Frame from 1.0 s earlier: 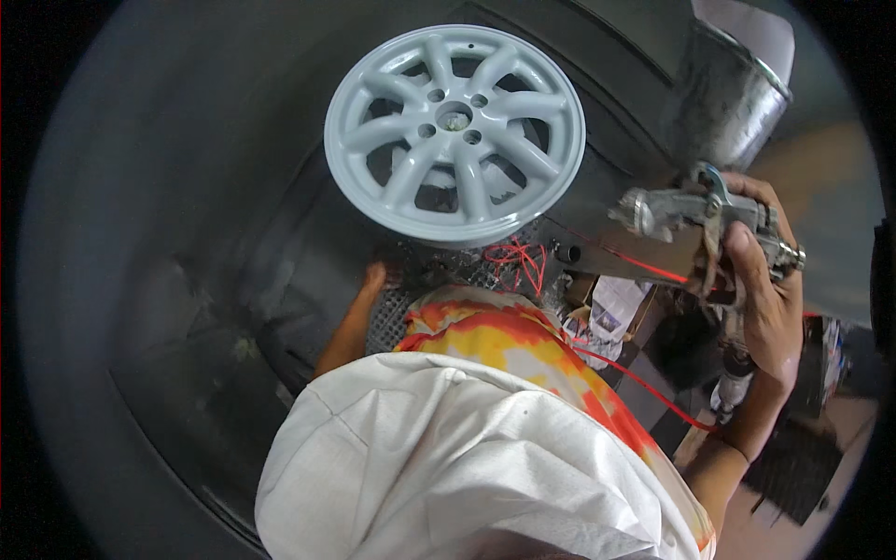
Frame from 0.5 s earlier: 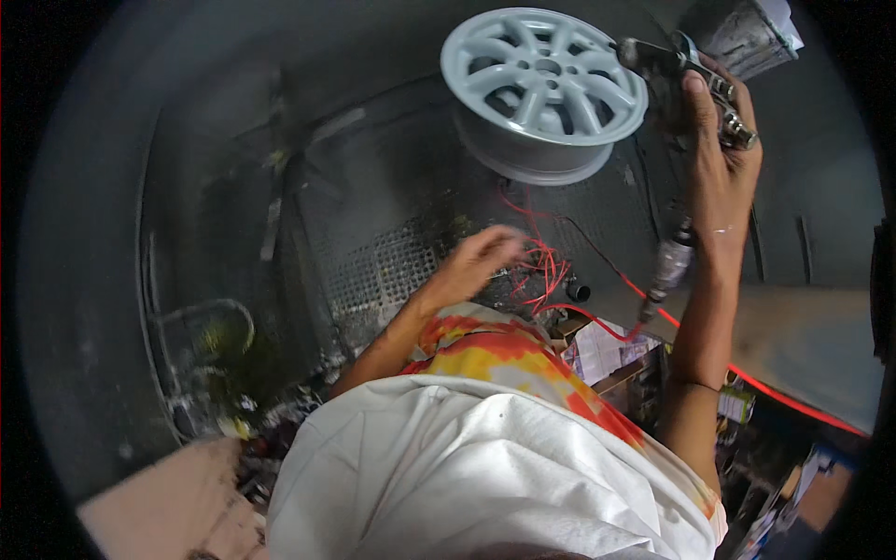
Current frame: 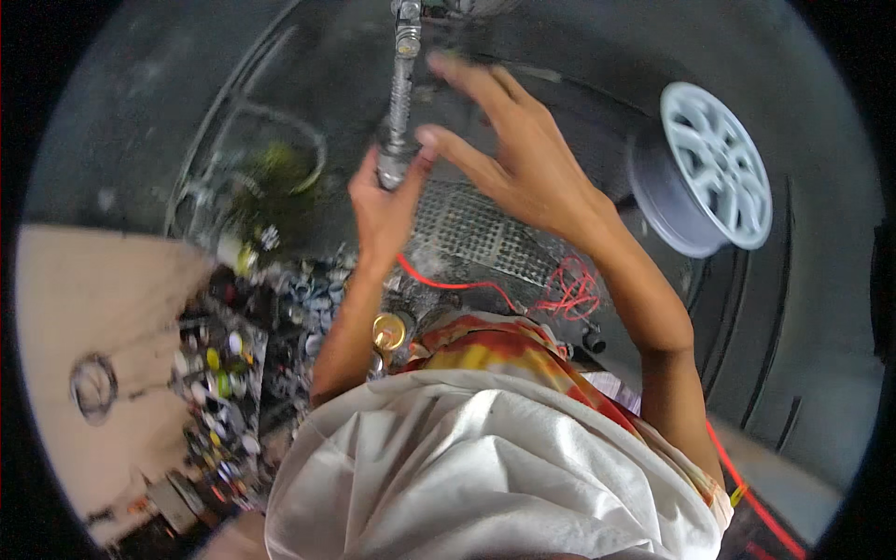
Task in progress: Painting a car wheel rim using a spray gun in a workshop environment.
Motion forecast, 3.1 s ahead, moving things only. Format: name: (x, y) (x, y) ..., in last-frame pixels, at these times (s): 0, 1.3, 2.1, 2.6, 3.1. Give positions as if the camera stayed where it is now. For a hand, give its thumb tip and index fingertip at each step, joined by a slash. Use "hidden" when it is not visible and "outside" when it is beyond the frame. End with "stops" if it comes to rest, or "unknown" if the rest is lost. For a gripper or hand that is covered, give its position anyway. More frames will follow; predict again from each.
metal spray gun with paint cup: (406, 25) (206, 209) (204, 188) (204, 188) hidden
red air hose: (455, 286) (304, 317) (494, 273) stops
left hand: (426, 157)/(410, 164) (215, 256)/(216, 261) (461, 129)/(460, 138) (605, 132)/(600, 137) (617, 106)/(619, 116)
right hand: (438, 141)/(447, 77) (507, 292)/(512, 279) (555, 359)/(559, 358) (665, 280)/(653, 278) (752, 260)/(734, 254)

